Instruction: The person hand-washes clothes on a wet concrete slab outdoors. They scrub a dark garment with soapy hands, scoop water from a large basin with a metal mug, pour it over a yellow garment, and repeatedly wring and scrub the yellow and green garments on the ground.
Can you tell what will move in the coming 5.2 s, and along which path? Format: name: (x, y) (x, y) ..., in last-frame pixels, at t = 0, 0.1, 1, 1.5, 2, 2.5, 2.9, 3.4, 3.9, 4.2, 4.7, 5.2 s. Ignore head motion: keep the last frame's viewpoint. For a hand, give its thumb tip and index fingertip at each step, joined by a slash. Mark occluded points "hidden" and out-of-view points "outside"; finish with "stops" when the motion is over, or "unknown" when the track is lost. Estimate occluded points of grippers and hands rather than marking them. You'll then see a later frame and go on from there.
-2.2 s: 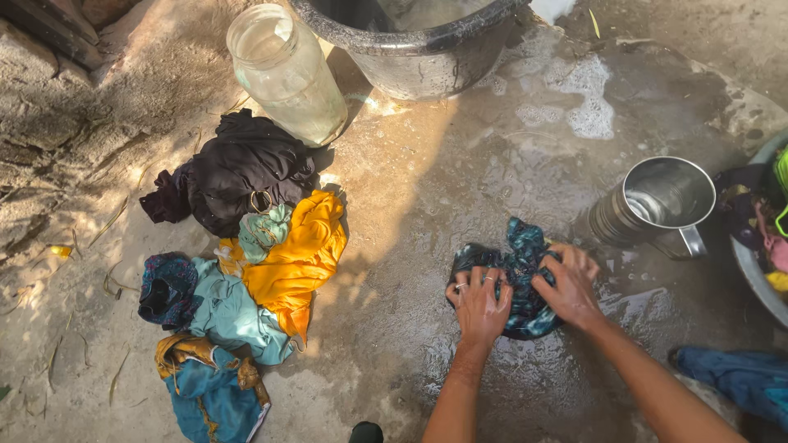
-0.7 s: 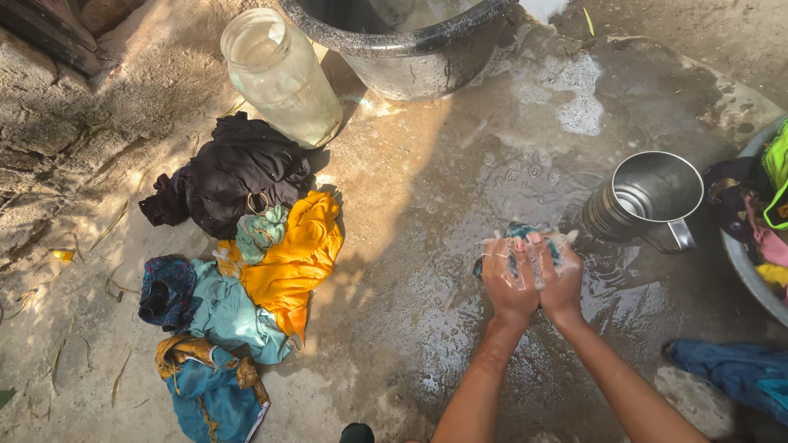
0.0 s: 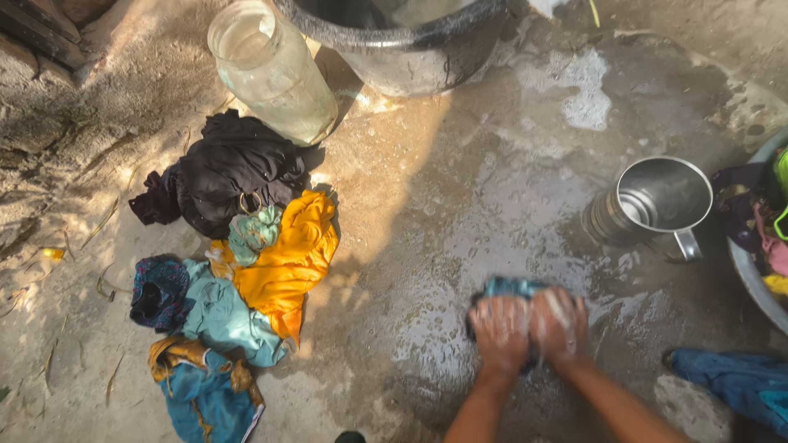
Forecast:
dark teal patterned garment: (515, 310) (522, 315) (529, 310) (530, 278) (517, 264) (515, 244) (526, 305) (524, 275) (511, 262) (525, 309) (517, 314) (529, 293)
left hand: (525, 312)/(519, 296) (518, 269)/(509, 255) (526, 286)/(521, 267) (526, 262)/(520, 253) (517, 245)/(510, 230) (516, 217)/(509, 197) (528, 288)/(522, 281) (526, 276)/(519, 265) (519, 217)/(512, 187) (529, 307)/(516, 287) (508, 276)/(506, 277) (519, 279)/(498, 254)
right hand: (531, 308)/(533, 300) (524, 265)/(531, 252) (531, 289)/(531, 276) (534, 264)/(538, 260) (526, 237)/(528, 233) (527, 219)/(534, 204) (536, 294)/(540, 293) (537, 273)/(532, 258) (527, 218)/(535, 192) (524, 316)/(527, 294) (518, 272)/(523, 276) (560, 202)/(548, 214)

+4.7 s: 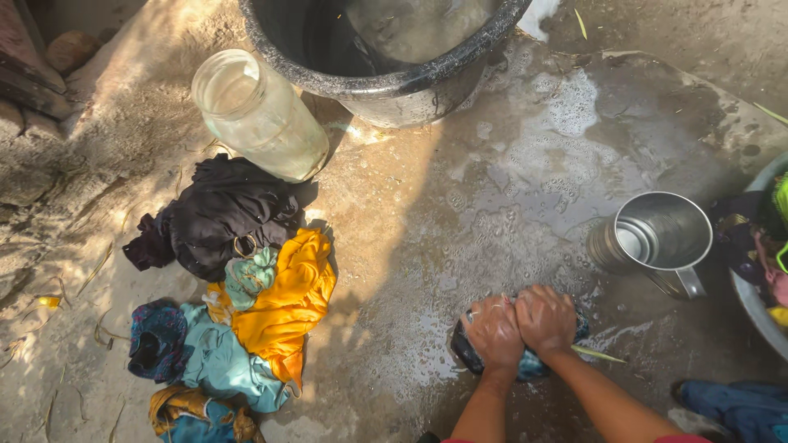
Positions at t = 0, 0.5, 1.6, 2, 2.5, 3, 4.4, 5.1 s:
dark teal patterned garment: (520, 345) (530, 325) (503, 300) (501, 309) (506, 297) (521, 303) (529, 326) (532, 313)
steel mug with handle: (649, 239) (649, 239) (608, 262) (602, 290) (649, 233) (667, 219) stops
left hand: (508, 306)/(506, 305) (519, 312)/(497, 285) (540, 330)/(538, 320) (544, 338)/(539, 300) (500, 283)/(478, 278) (554, 335)/(532, 314) (518, 308)/(476, 284) (518, 276)/(507, 254)
right hand: (518, 301)/(524, 304) (556, 231)/(545, 242) (615, 263)/(611, 238) (575, 309)/(556, 273) (688, 231)/(707, 201) (632, 249)/(649, 233) (536, 300)/(547, 286) (523, 271)/(525, 255)

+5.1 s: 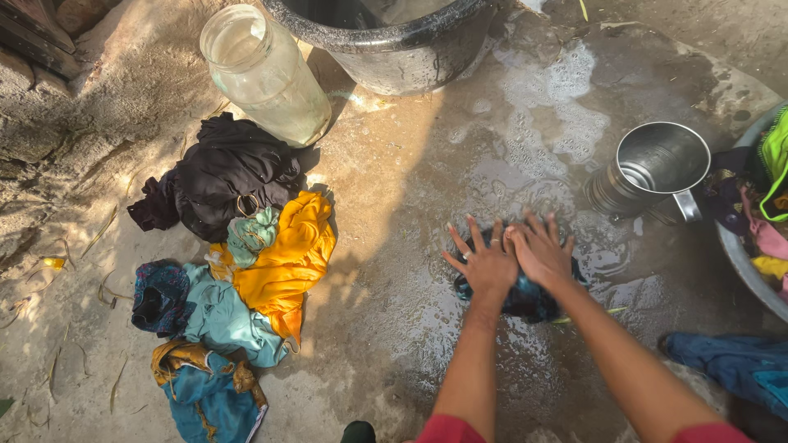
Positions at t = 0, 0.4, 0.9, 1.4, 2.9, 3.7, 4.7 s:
dark teal patterned garment: (521, 281) (522, 291) (531, 321) (536, 289) (511, 251) (484, 253) (459, 254)
steel mug with handle: (648, 171) (648, 171) (648, 171) (648, 171) (648, 171) (637, 191) (542, 214)
left hand: (508, 244)/(499, 225) (522, 278)/(514, 256) (528, 302)/(522, 297) (519, 266)/(513, 251) (458, 226)/(471, 229) (536, 322)/(529, 293) (506, 273)/(503, 252)
right hand: (513, 240)/(516, 226) (523, 267)/(533, 252) (535, 305)/(537, 302) (522, 266)/(526, 261) (534, 231)/(534, 220) (629, 198)/(683, 168) (538, 259)/(501, 233)

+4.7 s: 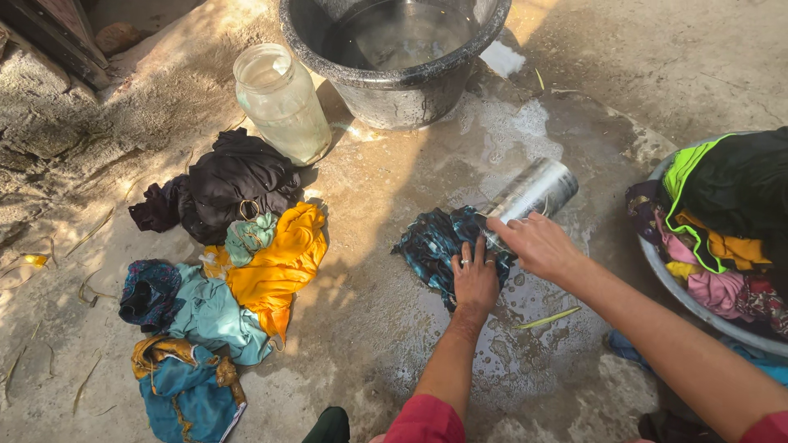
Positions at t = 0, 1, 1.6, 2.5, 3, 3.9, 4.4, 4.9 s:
dark teal patterned garment: (451, 252) (490, 248) (498, 255) (507, 268) (510, 285) (522, 305) (524, 294) (521, 272)
steel mug with handle: (529, 199) (615, 180) stops
left hand: (491, 270)/(489, 252) (518, 287)/(510, 272) (502, 269)/(492, 259) (506, 232)/(503, 236) (513, 241)/(506, 245) (509, 296)/(502, 287) (500, 286)/(511, 282) (506, 229)/(496, 206)
right hand: (523, 243)/(494, 219) (605, 219)/(614, 210) (510, 269)/(519, 263) (509, 238)/(505, 242) (525, 243)/(515, 243) (515, 288)/(520, 280) (526, 272)/(524, 277) (518, 223)/(530, 209)

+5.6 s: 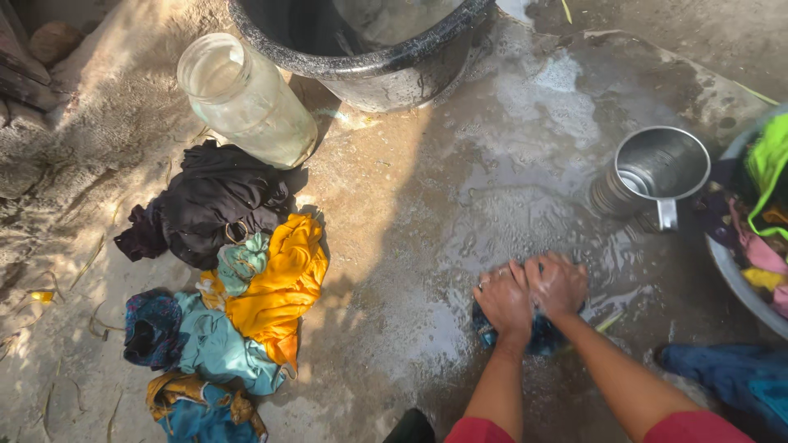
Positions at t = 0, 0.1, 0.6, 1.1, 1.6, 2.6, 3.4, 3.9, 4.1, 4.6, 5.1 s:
dark teal patterned garment: (527, 320) (526, 298) (527, 308) (532, 337) (535, 311) (522, 328) (540, 310) (501, 274) (503, 268) stops
steel mug with handle: (650, 174) (650, 174) (650, 174) (650, 174) (650, 174) (650, 174) (650, 174) (628, 194) (633, 187) (579, 208) (594, 172)
left hand: (513, 263)/(509, 272) (508, 249)/(506, 261) (525, 307)/(508, 295) (533, 346)/(525, 334) (519, 263)/(507, 234) (506, 286)/(503, 302) (495, 251)/(498, 274) (558, 319)/(540, 276) (536, 344)/(525, 314) (503, 252)/(511, 241) (536, 262)/(514, 234)
right hand: (530, 265)/(536, 269) (544, 243)/(542, 253) (556, 295)/(551, 294) (539, 347)/(544, 337) (528, 262)/(535, 240) (522, 300)/(523, 300) (585, 210)/(587, 209) (619, 215)/(683, 185) (623, 218)/(627, 221) (578, 264)/(585, 260) (588, 235)/(594, 235)

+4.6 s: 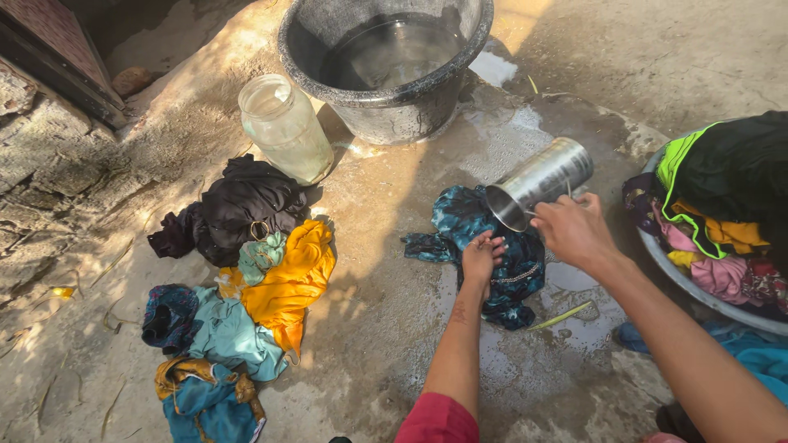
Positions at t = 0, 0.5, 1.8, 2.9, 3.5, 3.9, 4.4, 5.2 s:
dark teal patterned garment: (485, 250) (487, 249) (497, 244) (501, 266) (505, 276) (505, 275) (501, 293) (498, 310)
steel mug with handle: (538, 182) (546, 152) (588, 159) stops
left hand: (485, 239)/(491, 232) (511, 244)/(493, 223) (490, 229)/(489, 232) (492, 240)/(496, 254) (501, 239)/(500, 248) (489, 247)/(477, 231) (498, 268)/(490, 263) (489, 267)/(484, 270)
right hand: (538, 224)/(544, 223) (544, 199)/(549, 200) (516, 230)/(512, 237) (507, 242)/(507, 249) (507, 248)/(505, 248) (501, 253)/(509, 233) (507, 274)/(511, 266) (499, 267)/(507, 274)

